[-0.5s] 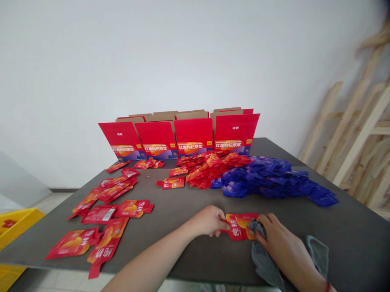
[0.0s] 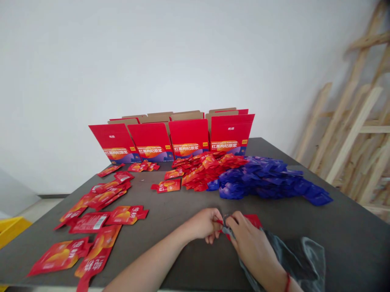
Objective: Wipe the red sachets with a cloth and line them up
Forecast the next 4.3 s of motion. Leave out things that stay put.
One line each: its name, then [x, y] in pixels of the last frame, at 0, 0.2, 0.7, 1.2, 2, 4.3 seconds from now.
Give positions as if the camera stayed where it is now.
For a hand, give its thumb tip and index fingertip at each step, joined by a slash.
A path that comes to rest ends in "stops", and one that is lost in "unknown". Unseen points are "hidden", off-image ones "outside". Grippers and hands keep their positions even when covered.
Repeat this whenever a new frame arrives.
grey cloth: [286, 255] [278, 256] [282, 257] [286, 261] [283, 257] hidden
red sachet: [243, 225] [238, 228] [238, 229] [240, 226] [238, 235] [213, 159]
red sachet: [123, 176] [123, 176] [123, 176] [123, 176] [123, 176] [144, 175]
left hand: [225, 230]/[223, 226] [224, 230]/[222, 225] [223, 230]/[223, 225] [225, 229]/[223, 225] [231, 236]/[226, 234] [152, 183]/[148, 179]
right hand: [239, 234]/[229, 226] [253, 226]/[248, 221] [243, 224]/[240, 222] [246, 237]/[240, 231] [243, 231]/[236, 227] unknown

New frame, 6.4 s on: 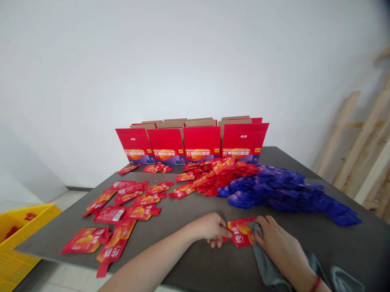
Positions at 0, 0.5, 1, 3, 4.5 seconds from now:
grey cloth: [277, 264] [284, 260] [276, 257] [273, 243] [282, 262]
red sachet: [243, 231] [246, 226] [241, 226] [181, 183] [181, 183]
red sachet: [158, 188] [158, 188] [158, 188] [160, 174] [232, 235]
left hand: [232, 237]/[227, 242] [228, 236]/[228, 240] [227, 237]/[228, 240] [164, 174]/[161, 174] [217, 231]/[216, 236]
right hand: [258, 229]/[256, 228] [241, 233]/[236, 229] [240, 224]/[237, 225] [269, 224]/[268, 222] [239, 238]/[228, 232]

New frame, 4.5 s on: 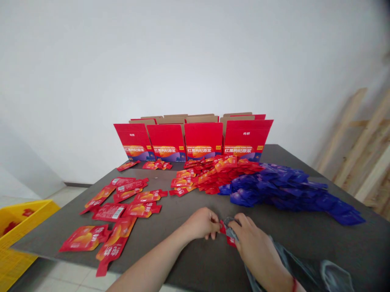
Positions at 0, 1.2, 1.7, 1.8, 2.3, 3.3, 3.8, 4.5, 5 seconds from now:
grey cloth: [286, 261] [287, 255] [267, 252] [285, 251] [294, 262] hidden hidden [280, 248] [281, 251]
red sachet: [235, 234] [248, 239] [244, 234] [251, 229] [246, 242] [222, 203] hidden hidden hidden
left hand: [219, 229]/[218, 234] [221, 227]/[221, 228] [223, 219]/[223, 222] [224, 214]/[225, 218] [230, 238]/[225, 238] [209, 183]/[207, 187] unknown
right hand: [242, 236]/[230, 230] [282, 245]/[271, 231] [264, 236]/[256, 224] [281, 232]/[274, 221] [254, 243]/[239, 233] unknown

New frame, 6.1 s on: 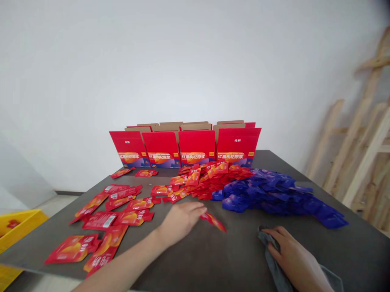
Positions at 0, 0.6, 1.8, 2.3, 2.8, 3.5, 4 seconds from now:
grey cloth: [277, 264] [279, 269] [264, 266] [281, 264] [276, 263] [289, 256] [267, 264]
red sachet: [213, 221] [235, 240] [233, 231] [237, 230] [237, 228] [232, 216] [234, 228]
left hand: [196, 213]/[204, 209] [225, 250]/[223, 234] [219, 235]/[221, 235] [220, 231]/[220, 233] [219, 231]/[220, 232] [217, 219]/[220, 222] [220, 242]/[222, 244]
right hand: [271, 241]/[261, 233] [248, 243]/[239, 235] [252, 244]/[238, 227] [257, 263]/[232, 240] [273, 248]/[258, 232] [287, 239]/[279, 230] [234, 232]/[224, 225]

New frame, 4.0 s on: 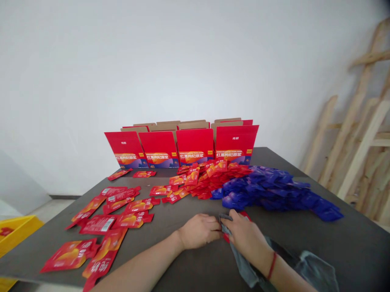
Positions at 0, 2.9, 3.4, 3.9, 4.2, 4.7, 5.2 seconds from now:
grey cloth: [268, 260] [265, 247] [266, 254] [264, 253] [278, 261] [280, 265] [288, 260]
red sachet: [144, 174] [147, 170] [149, 171] [187, 198] [246, 239] [243, 239] [238, 233]
left hand: [221, 240]/[224, 241] [157, 174]/[154, 172] [156, 175]/[151, 175] unknown
right hand: [235, 229]/[225, 222] [265, 237]/[257, 226] [265, 236]/[257, 226] [264, 235]/[256, 224] [275, 232]/[268, 224] [253, 238]/[243, 230] [262, 255]/[241, 239]

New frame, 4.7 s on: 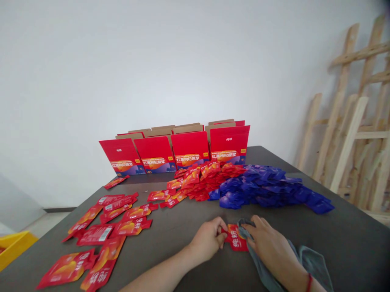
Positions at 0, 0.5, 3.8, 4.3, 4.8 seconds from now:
grey cloth: [277, 261] [284, 255] hidden hidden [269, 248]
red sachet: [239, 237] [238, 234] [208, 170] hidden hidden
red sachet: [160, 195] [160, 195] [160, 195] [163, 196] [170, 194]
red sachet: [174, 200] [174, 200] [174, 200] [174, 200] [184, 214]
left hand: [225, 237]/[226, 234] [224, 233]/[230, 231] [197, 164]/[200, 162] [166, 189]/[163, 186] [171, 195]/[173, 190]
right hand: [250, 236]/[241, 230] [260, 252]/[239, 238] unknown

